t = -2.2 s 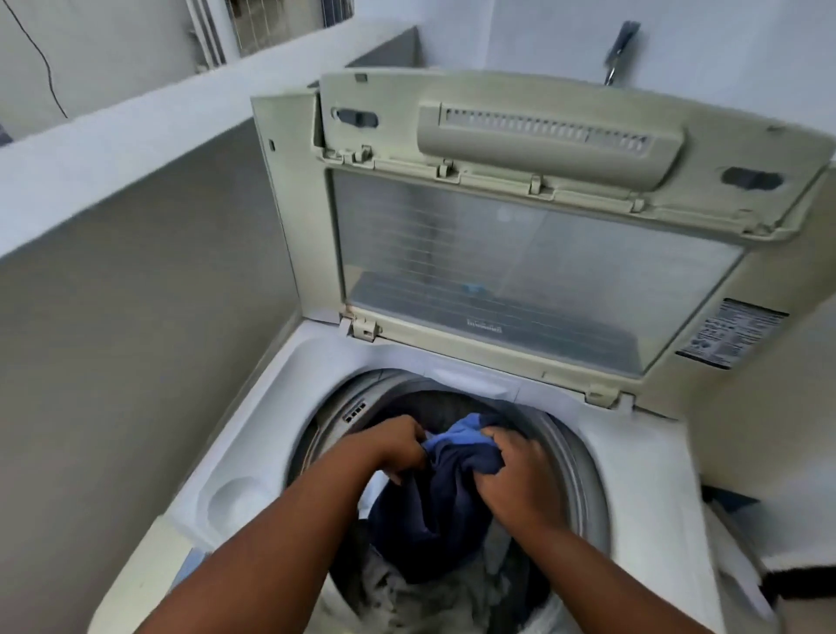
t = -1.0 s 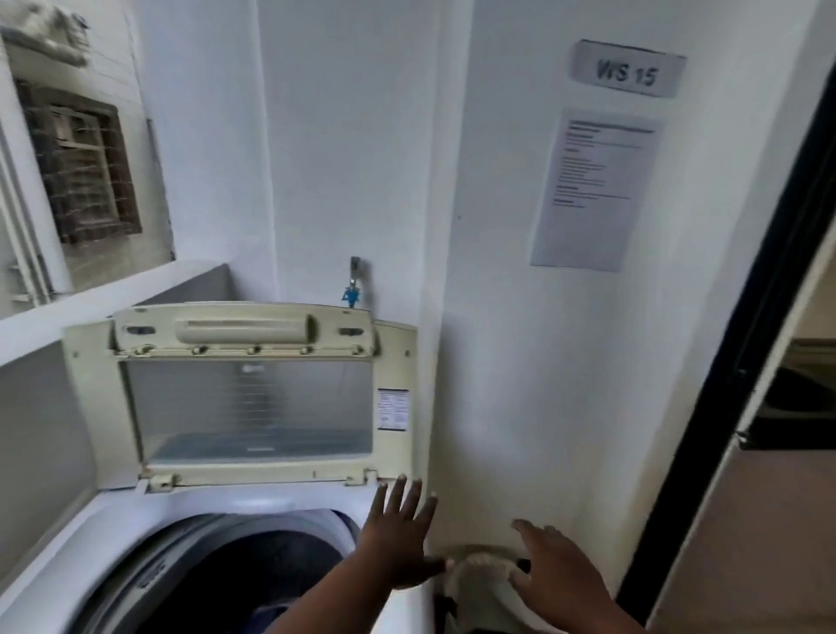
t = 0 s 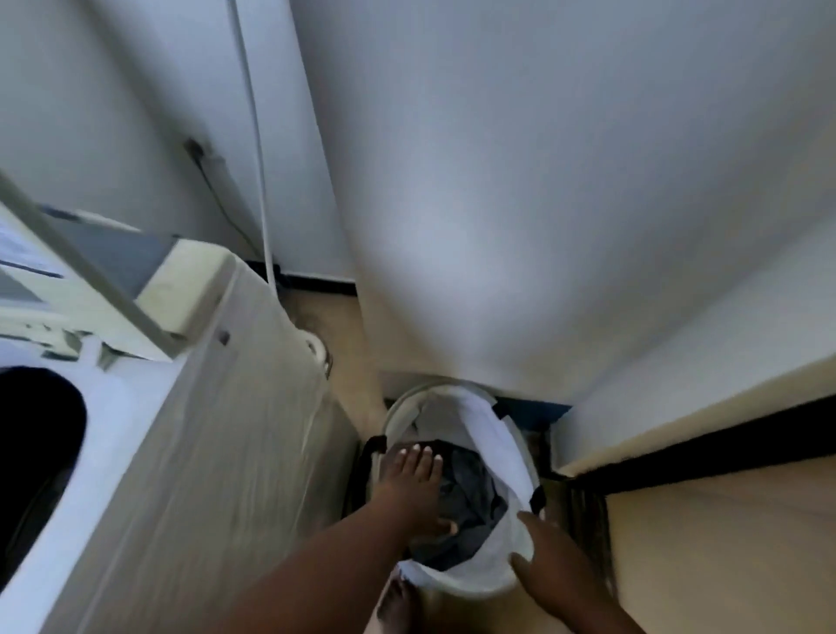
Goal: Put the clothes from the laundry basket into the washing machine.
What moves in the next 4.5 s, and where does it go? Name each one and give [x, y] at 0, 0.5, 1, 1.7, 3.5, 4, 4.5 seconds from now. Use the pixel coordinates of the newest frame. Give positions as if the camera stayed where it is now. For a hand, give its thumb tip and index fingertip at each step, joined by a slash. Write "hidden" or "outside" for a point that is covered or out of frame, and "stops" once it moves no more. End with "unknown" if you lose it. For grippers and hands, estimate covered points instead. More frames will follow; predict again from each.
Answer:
grey-blue garment: [464, 503] [464, 503] [439, 502] [446, 502] outside [58, 504] hidden
left hand: [457, 514]/[435, 444] [446, 525]/[425, 476] [437, 522]/[421, 477] [422, 506]/[425, 485] outside outside/[6, 462] outside
right hand: [504, 545]/[512, 507] [449, 512]/[458, 482] [447, 498]/[448, 463] [456, 509]/[455, 496] outside [21, 502]/[88, 464] outside

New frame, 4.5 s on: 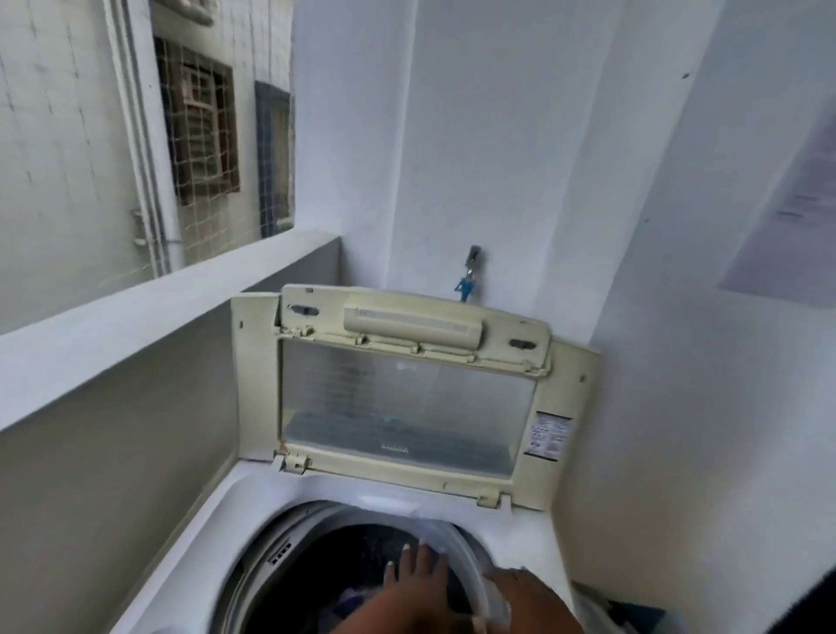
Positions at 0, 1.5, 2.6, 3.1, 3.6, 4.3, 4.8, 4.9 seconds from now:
black garment: hidden outside outside outside [674, 571] [785, 509] [525, 346] [486, 352]
left hand: [478, 612]/[443, 541] outside outside outside [697, 576]/[687, 583] [826, 480]/[824, 471] [533, 300]/[503, 263] [499, 316]/[472, 278]
right hand: [459, 610]/[454, 560] outside outside outside [722, 610]/[705, 584] outside [599, 349]/[593, 308] [557, 346]/[556, 314]

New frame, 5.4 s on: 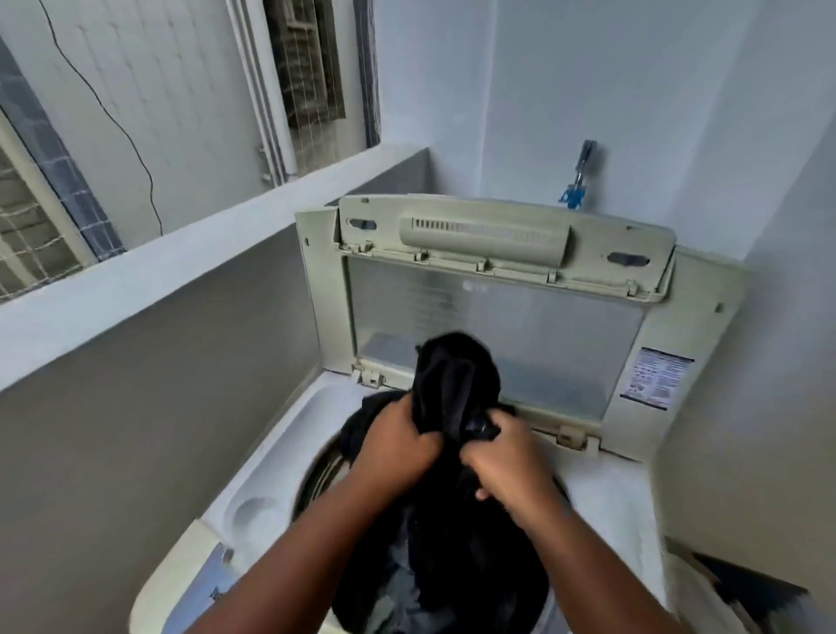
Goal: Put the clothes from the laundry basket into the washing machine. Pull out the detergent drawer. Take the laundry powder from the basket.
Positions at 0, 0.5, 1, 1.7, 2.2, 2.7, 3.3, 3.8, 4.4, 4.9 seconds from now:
black garment: [447, 477] [426, 567] [426, 567] [426, 567] [426, 567] [426, 567] hidden hidden hidden hidden
white detergent drawer: [462, 427] [462, 427] [461, 428] [450, 441] [450, 441] [440, 469] hidden hidden hidden hidden
left hand: [451, 430]/[443, 418] [436, 452]/[433, 479] [454, 398]/[461, 426] [419, 448]/[428, 475] [421, 438]/[425, 449] [384, 541]/[359, 470] unknown
right hand: [469, 453]/[464, 440] [460, 460]/[458, 471] [477, 416]/[462, 430] [490, 474]/[475, 500] [471, 476]/[471, 459] [430, 577]/[456, 505] unknown

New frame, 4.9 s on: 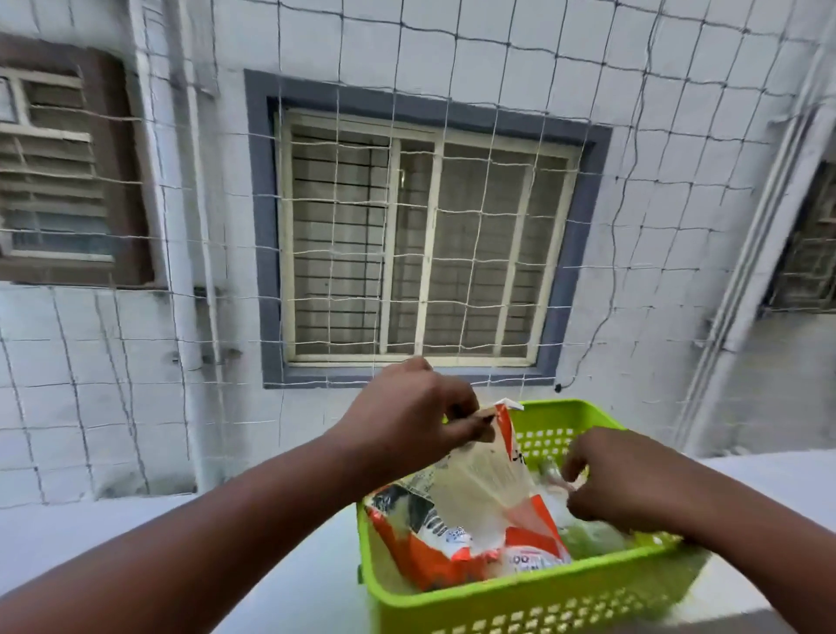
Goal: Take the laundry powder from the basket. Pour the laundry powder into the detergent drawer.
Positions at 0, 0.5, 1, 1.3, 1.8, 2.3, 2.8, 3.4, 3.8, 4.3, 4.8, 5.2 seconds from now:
metal spoon: [556, 476] [488, 481] [468, 474] [478, 478] [479, 514] hidden hidden [497, 503] [538, 482] [729, 529] outside outside
orange and white laundry powder bag: [468, 507] [468, 522] [463, 526] [462, 519] [459, 521] [453, 522] [462, 523] [485, 513] [484, 510] [497, 489] [497, 489] hidden
left hand: [499, 425]/[481, 419] [499, 421]/[487, 415] [494, 409]/[481, 409] [492, 418]/[491, 408] [493, 422]/[491, 413] [495, 427]/[489, 417] [496, 426]/[492, 416] [499, 417]/[489, 402] [508, 415]/[492, 407] [616, 301]/[641, 350] outside outside
right hand: [580, 499]/[575, 485] [536, 497]/[510, 506] [493, 459]/[470, 433] [506, 481]/[496, 481] [500, 508]/[470, 507] [484, 541]/[464, 545] [495, 533]/[471, 530] [542, 514]/[522, 507] [589, 498]/[568, 495] [827, 571]/[794, 559] outside outside

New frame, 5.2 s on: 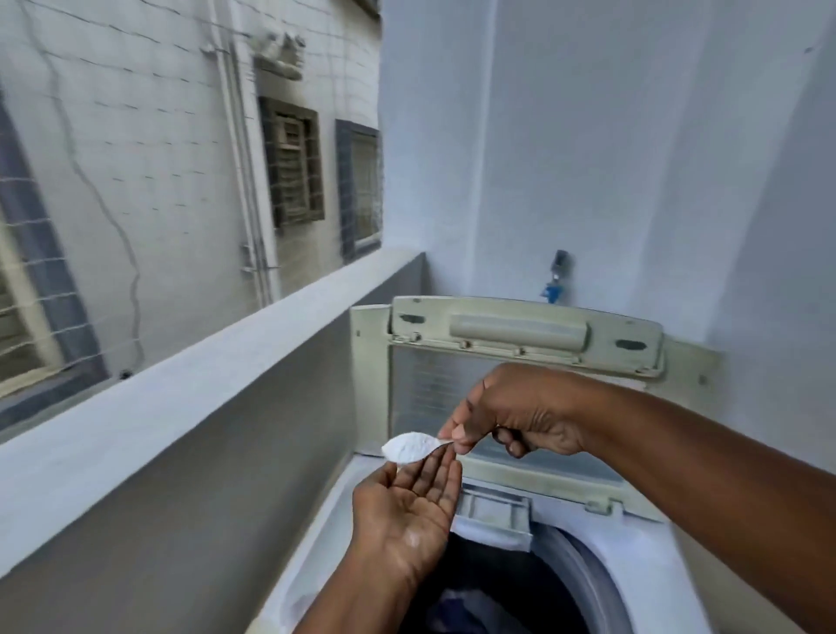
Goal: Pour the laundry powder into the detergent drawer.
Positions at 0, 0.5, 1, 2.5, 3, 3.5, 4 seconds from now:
metal spoon: [421, 447] [487, 475] [508, 496] [502, 518] [502, 515] stops
left hand: [402, 465]/[443, 457] [474, 477]/[498, 467] [451, 529]/[477, 524] [451, 551]/[477, 548] [458, 548]/[483, 547] [466, 525]/[488, 514] [435, 514]/[484, 507]
right hand: [461, 442]/[446, 445] [516, 485]/[504, 480] [528, 504]/[521, 498] [526, 527]/[513, 516] [536, 530]/[518, 516] [536, 534]/[516, 520] [536, 530]/[518, 512]

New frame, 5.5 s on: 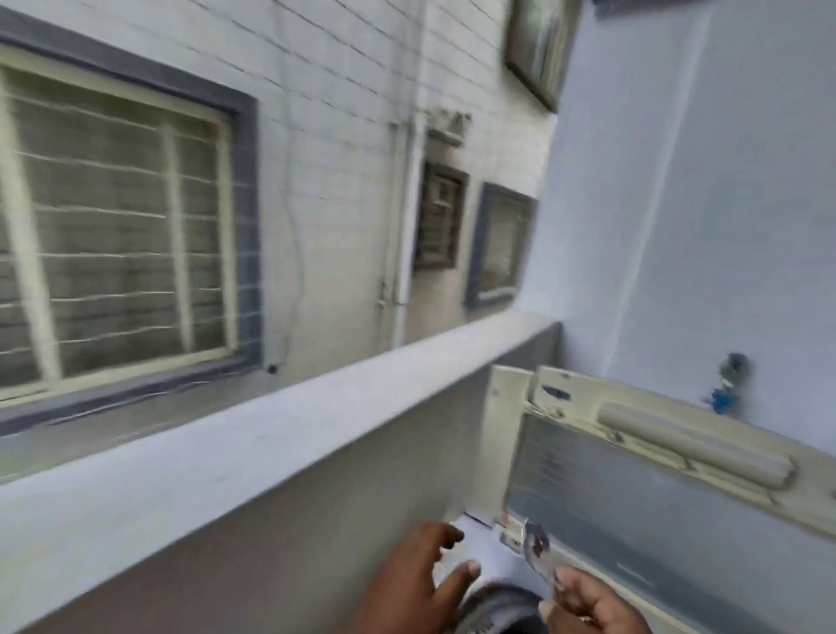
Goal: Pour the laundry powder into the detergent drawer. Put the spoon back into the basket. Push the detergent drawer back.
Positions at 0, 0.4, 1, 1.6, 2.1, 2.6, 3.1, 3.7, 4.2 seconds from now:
white detergent drawer: outside outside outside outside outside outside outside outside [602, 627]
metal spoon: [541, 556] outside outside hidden hidden hidden hidden hidden hidden
left hand: [487, 571]/[470, 544] outside/[55, 525] outside outside outside/[602, 501] outside/[545, 603] [563, 620]/[556, 578] [556, 606]/[552, 581] [560, 598]/[555, 575]
right hand: [537, 606]/[518, 593] [134, 628]/outside outside outside [682, 557]/[684, 463] outside outside outside outside

